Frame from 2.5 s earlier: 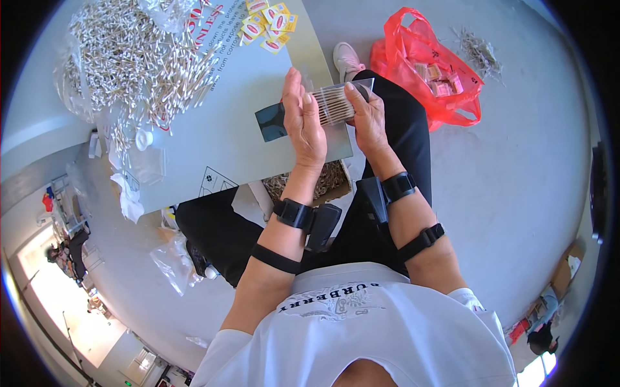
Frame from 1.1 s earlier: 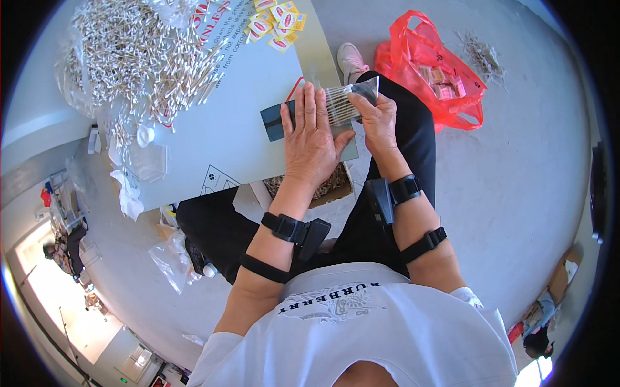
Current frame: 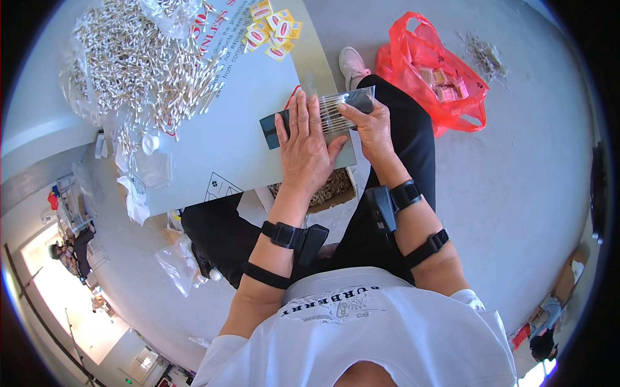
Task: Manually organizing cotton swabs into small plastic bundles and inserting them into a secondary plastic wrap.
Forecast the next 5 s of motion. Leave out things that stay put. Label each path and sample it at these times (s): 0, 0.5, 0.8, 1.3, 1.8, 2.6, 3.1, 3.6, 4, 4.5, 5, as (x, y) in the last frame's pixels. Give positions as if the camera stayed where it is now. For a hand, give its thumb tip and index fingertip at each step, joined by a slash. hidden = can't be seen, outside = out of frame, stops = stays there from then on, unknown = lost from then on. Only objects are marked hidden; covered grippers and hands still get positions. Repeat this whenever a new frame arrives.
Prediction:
yellow paper label: hidden hidden hidden hidden hidden hidden (265, 48) (278, 87) (308, 120) (328, 112) (326, 112)
left hand: (344, 137)/(312, 97) (341, 129)/(325, 89) (345, 130)/(317, 87) (337, 144)/(298, 107) (335, 142)/(292, 106) (329, 135)/(295, 102) (280, 60)/(265, 57) (279, 94)/(270, 93) (302, 119)/(297, 118) (317, 114)/(313, 110) (318, 112)/(313, 106)
right hand: (337, 106)/(341, 101) (351, 102)/(355, 101) (362, 95)/(367, 96) (355, 100)/(358, 105) (351, 98)/(352, 105) (349, 97)/(349, 102) (358, 91)/(356, 108) (347, 100)/(349, 104) (344, 102)/(348, 104) (345, 103)/(348, 102) (347, 110)/(349, 104)

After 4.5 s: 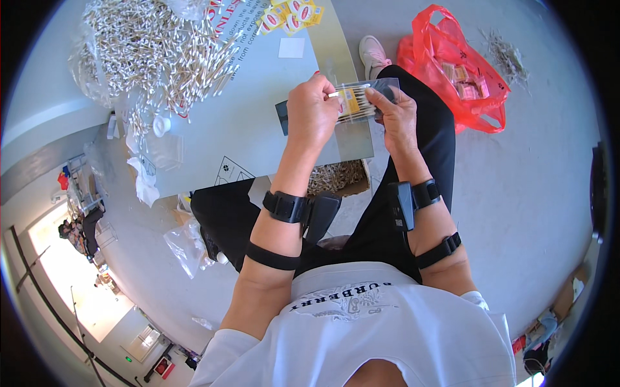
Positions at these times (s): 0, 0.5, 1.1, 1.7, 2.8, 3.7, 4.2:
left hand: (335, 102)/(331, 97) (336, 100)/(332, 93) (355, 95)/(355, 91) (350, 92)/(351, 93) (358, 130)/(333, 88) (343, 127)/(306, 91) (364, 129)/(317, 92)
right hand: (365, 92)/(368, 92) (367, 99)/(369, 94) (368, 90)/(367, 90) (369, 88)/(368, 91) (367, 83)/(363, 86) (380, 79)/(378, 90) (371, 81)/(369, 85)

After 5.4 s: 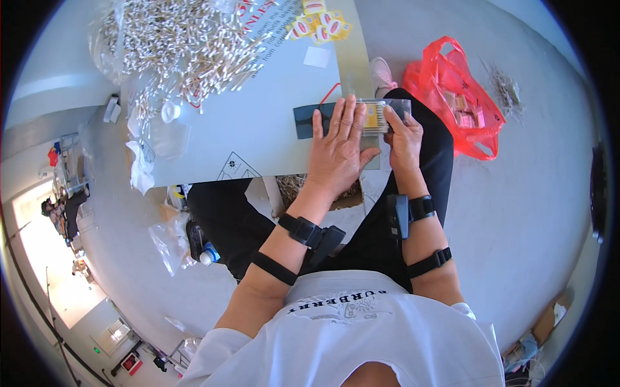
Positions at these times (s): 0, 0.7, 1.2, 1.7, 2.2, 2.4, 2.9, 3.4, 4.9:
bundle of cotton swabs: hidden hidden (269, 98) (271, 99) (285, 116) stops
left hand: (374, 150)/(361, 104) (257, 93)/(241, 80) (275, 113)/(261, 98) (279, 119)/(259, 97) (270, 112)/(261, 96) (259, 83)/(251, 71) (265, 85)/(263, 84) stops
right hand: (386, 106)/(385, 111) (323, 132)/(324, 127) (291, 107)/(285, 84) (291, 112)/(286, 85) (295, 122)/(290, 98) (295, 122)/(291, 98) (295, 121)/(292, 99) (294, 121)/(292, 100) (296, 118)/(299, 103)

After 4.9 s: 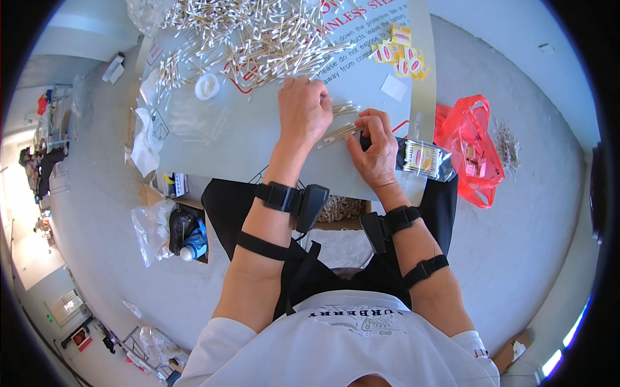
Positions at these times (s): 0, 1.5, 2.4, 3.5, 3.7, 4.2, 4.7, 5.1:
bundle of cotton swabs: (338, 134) (340, 136) (353, 138) (355, 133) (358, 137) (357, 142) (354, 142) (359, 146)
left hand: (324, 99)/(323, 94) (307, 86)/(304, 69) (345, 117)/(346, 109) (313, 108)/(319, 86) (322, 109)/(329, 88) (345, 147)/(324, 112) unknown
right hand: (351, 138)/(360, 125) (362, 130)/(368, 114) (369, 133)/(371, 115) (392, 115)/(381, 100) (389, 119)/(382, 104) (367, 135)/(368, 131) (363, 132)/(366, 131) (371, 121)/(375, 121)

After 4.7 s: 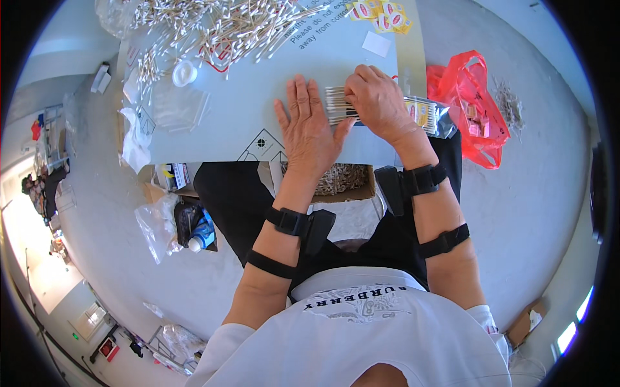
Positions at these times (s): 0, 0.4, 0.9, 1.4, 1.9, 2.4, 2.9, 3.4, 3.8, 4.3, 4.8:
bundle of cotton swabs: (343, 104) (349, 108) (349, 108) (349, 108) (359, 107) (353, 106) (363, 109) (367, 109) (366, 106) (391, 108) (396, 109)
right hand: (352, 94)/(354, 92) (358, 81)/(362, 79) (350, 164)/(356, 164) (348, 181)/(349, 179) (397, 99)/(390, 86) (395, 87)/(386, 68) (392, 91)/(383, 74) (376, 129)/(372, 95) (387, 120)/(398, 86) (398, 126)/(416, 92) (411, 120)/(428, 91)

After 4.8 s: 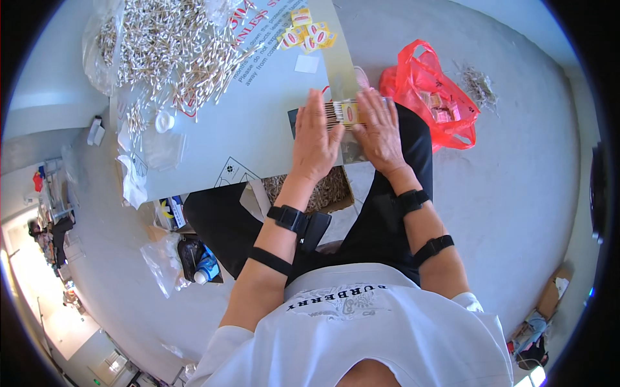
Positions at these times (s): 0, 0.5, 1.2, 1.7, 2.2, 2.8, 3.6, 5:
bundle of cotton swabs: (332, 114) (339, 115) (352, 113) stops
small bunch of cotton swabs: hidden hidden hidden hidden (261, 114) (296, 130) (285, 125) (283, 121)
left hand: (344, 125)/(319, 91) (324, 105)/(310, 84) (338, 101)/(328, 85) (227, 97)/(219, 92) (254, 124)/(247, 116) (265, 113)/(260, 109) (209, 111)/(200, 111) (258, 103)/(254, 91)
right hand: (358, 121)/(366, 91) (365, 95)/(364, 103) (376, 94)/(371, 105) (357, 104)/(361, 91) (290, 130)/(288, 97) (302, 130)/(303, 109) (296, 130)/(297, 114) (295, 130)/(293, 97)

